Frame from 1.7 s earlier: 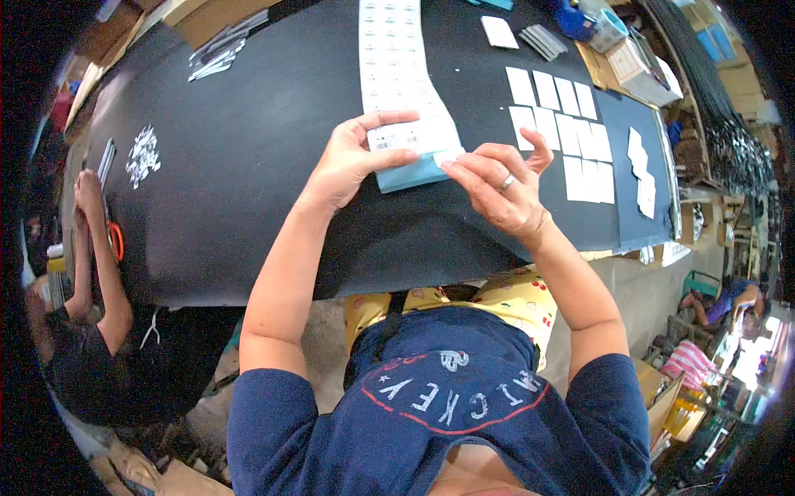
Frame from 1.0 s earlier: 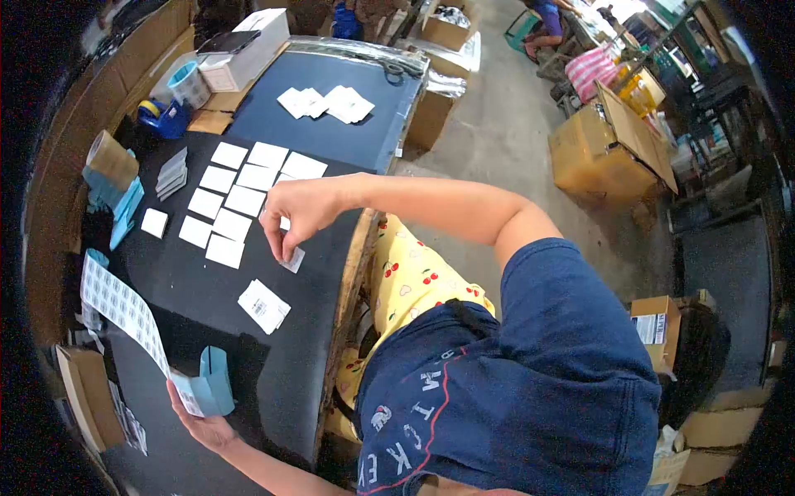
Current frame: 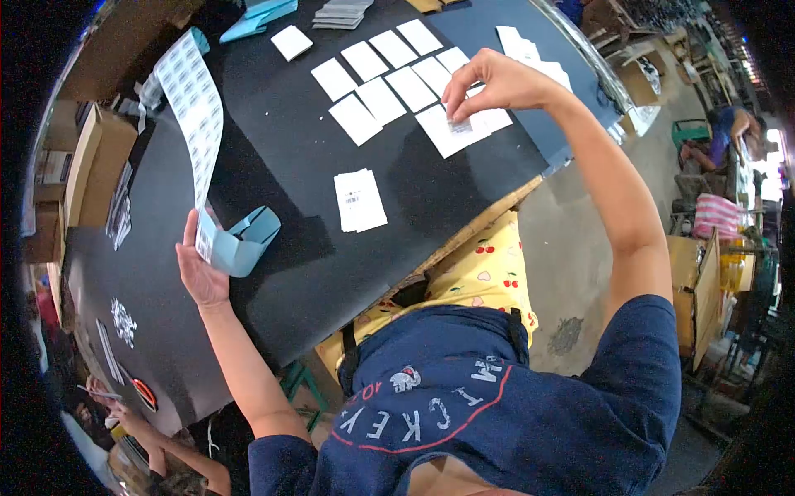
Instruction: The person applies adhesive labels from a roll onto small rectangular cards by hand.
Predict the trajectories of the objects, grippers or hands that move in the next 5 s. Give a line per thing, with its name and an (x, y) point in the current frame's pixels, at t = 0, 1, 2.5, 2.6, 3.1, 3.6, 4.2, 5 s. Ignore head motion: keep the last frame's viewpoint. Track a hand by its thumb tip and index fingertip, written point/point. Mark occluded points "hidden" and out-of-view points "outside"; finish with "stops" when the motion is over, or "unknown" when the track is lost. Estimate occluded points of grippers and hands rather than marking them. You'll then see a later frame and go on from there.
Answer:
long label strip with blue backing: (202, 143) (204, 145) (207, 191) (203, 195) (206, 197) (198, 190) (201, 139) (200, 132)
small barcode label: (460, 123) (446, 129) (352, 193) stops
small white card: (448, 131) (445, 134) (353, 197) (352, 198) (357, 205) stops
left hand: (175, 247)/(194, 210) (175, 248)/(193, 210) (180, 238)/(199, 198) (176, 242)/(197, 201) (179, 239)/(197, 201) (198, 238)/(200, 193) (211, 227)/(193, 195) (209, 227)/(192, 196)
right hand: (461, 119)/(456, 115) (443, 127)/(440, 123) (347, 198)/(346, 190) (348, 197)/(346, 190) (355, 204)/(309, 175) (384, 243)/(336, 208) (379, 241)/(332, 203) (378, 239)/(333, 211)

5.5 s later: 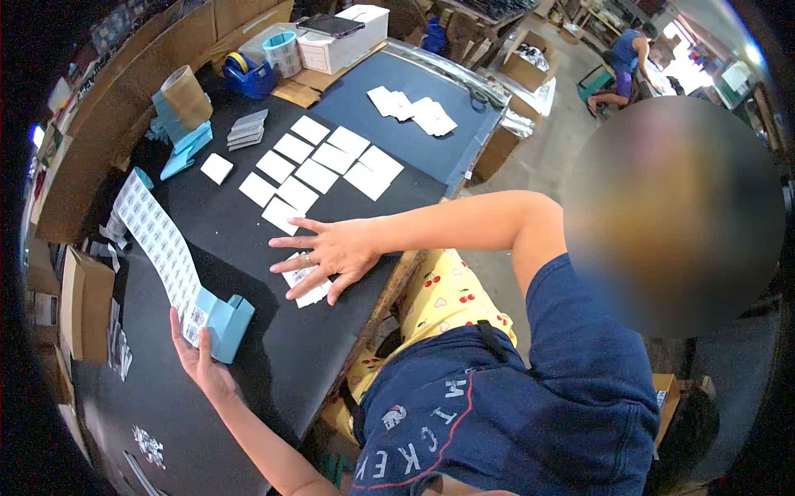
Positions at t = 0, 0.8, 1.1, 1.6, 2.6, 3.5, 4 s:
long label strip with blue backing: (178, 267) (167, 290) (168, 292) (177, 298) (175, 301) stops
left hand: (204, 329)/(177, 309) (203, 333)/(173, 314) (211, 329)/(184, 307) (222, 329)/(208, 311) (214, 327)/(209, 319) stops
right hand: (332, 305)/(291, 301) (325, 301)/(286, 270) (243, 295)/(220, 273) (226, 309)/(209, 292) (215, 323)/(208, 315) (217, 319)/(214, 312) (216, 330)/(207, 322)

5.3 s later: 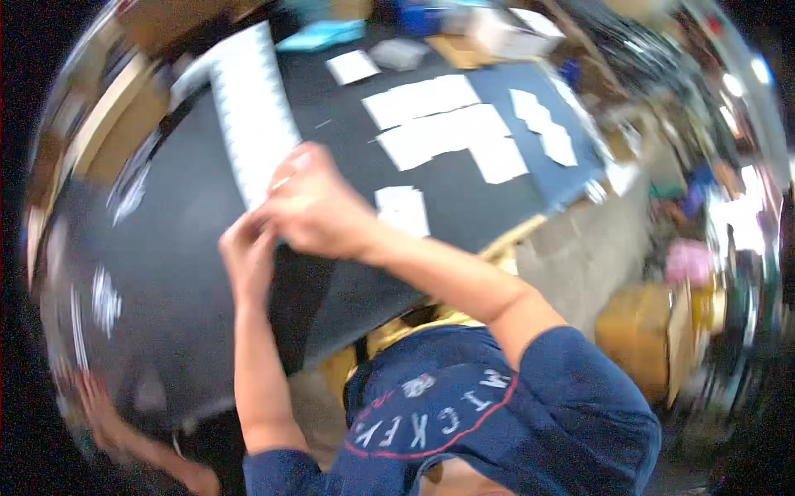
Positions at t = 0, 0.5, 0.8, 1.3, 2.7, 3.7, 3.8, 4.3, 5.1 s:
long label strip with blue backing: (258, 124) (274, 109) (274, 109) (273, 107) (292, 126) (246, 147) (246, 145) (244, 139) (249, 145)
left hand: (272, 221)/(275, 210) (266, 213)/(272, 209) (263, 214)/(268, 208) (266, 214)/(271, 207) (285, 220)/(253, 168) (295, 224)/(279, 196) (297, 222)/(280, 195) (287, 219)/(275, 192) (293, 216)/(285, 198)
right hand: (279, 224)/(264, 218) (270, 216)/(271, 214) (269, 221)/(267, 219) (281, 220)/(280, 212) (315, 208)/(318, 154) (301, 209)/(286, 186) (296, 212)/(282, 191) (306, 199)/(298, 183) (298, 211)/(283, 194)

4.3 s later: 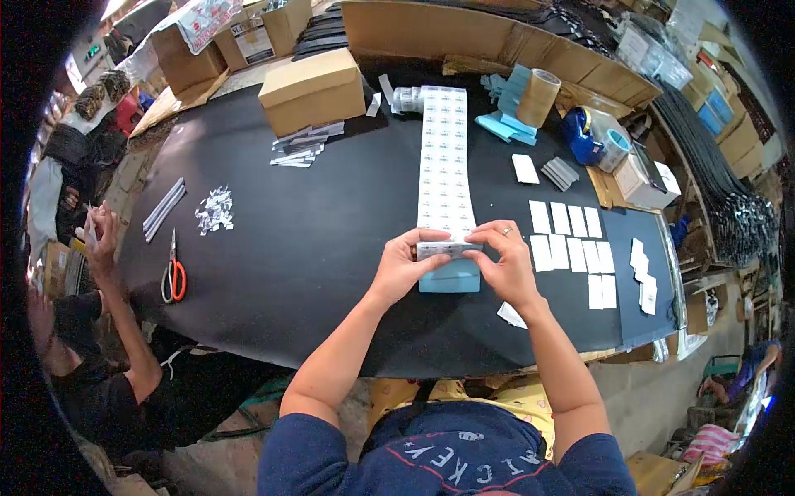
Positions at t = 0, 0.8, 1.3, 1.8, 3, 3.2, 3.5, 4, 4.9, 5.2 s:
long label strip with blue backing: (445, 186) (446, 192) (445, 192) (445, 196) (449, 203) stops
small barcode label: (453, 249) (455, 249) (452, 252) (451, 252) (489, 261) (546, 249) (544, 253) (542, 254) (550, 238) (543, 255)
right hand: (469, 255)/(471, 241) (460, 260)/(456, 242) (456, 255)/(456, 251) (462, 259)/(457, 251) (497, 272)/(490, 262) (553, 248)/(551, 240) (547, 252)/(545, 248) (545, 251)/(543, 247) (558, 249)/(554, 244) (558, 256)/(553, 252)

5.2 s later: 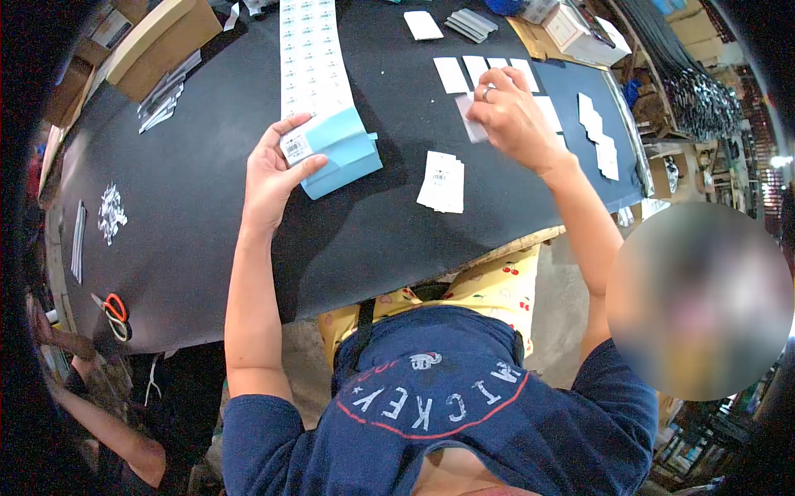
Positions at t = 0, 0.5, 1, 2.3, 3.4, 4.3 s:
long label strip with blue backing: (316, 77) (314, 80) (325, 59) (321, 79) (328, 69) (311, 110)
small barcode label: (461, 118) (452, 153) hidden (438, 176) stops
small white card: (472, 119) (450, 154) (437, 185) stops
left hand: (327, 160)/(309, 118) (325, 159)/(307, 117) (323, 159)/(308, 118) (323, 154)/(306, 111) (309, 155)/(288, 107) (410, 188)/(412, 175)
right hand: (482, 116)/(474, 112) (453, 163)/(448, 156) (441, 178)/(438, 173) (460, 204)/(435, 154) (454, 193)/(443, 149) (449, 188)/(438, 154)

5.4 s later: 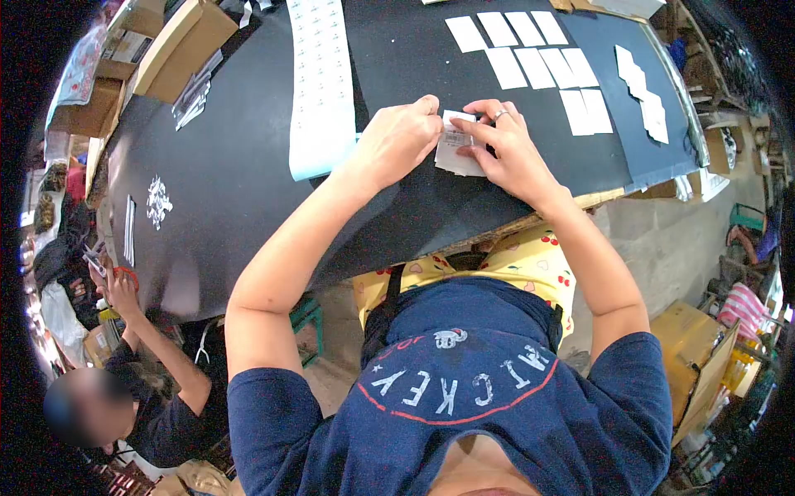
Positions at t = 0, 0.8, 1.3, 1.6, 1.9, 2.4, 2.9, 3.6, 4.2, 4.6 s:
left hand: (435, 134)/(433, 130) (441, 132)/(439, 123) (411, 116)/(404, 114) (432, 131)/(430, 125) (435, 127)/(431, 119) (437, 129)/(430, 123) (436, 132)/(431, 123) (435, 128)/(429, 121) (439, 131)/(430, 121) (432, 127)/(428, 120)

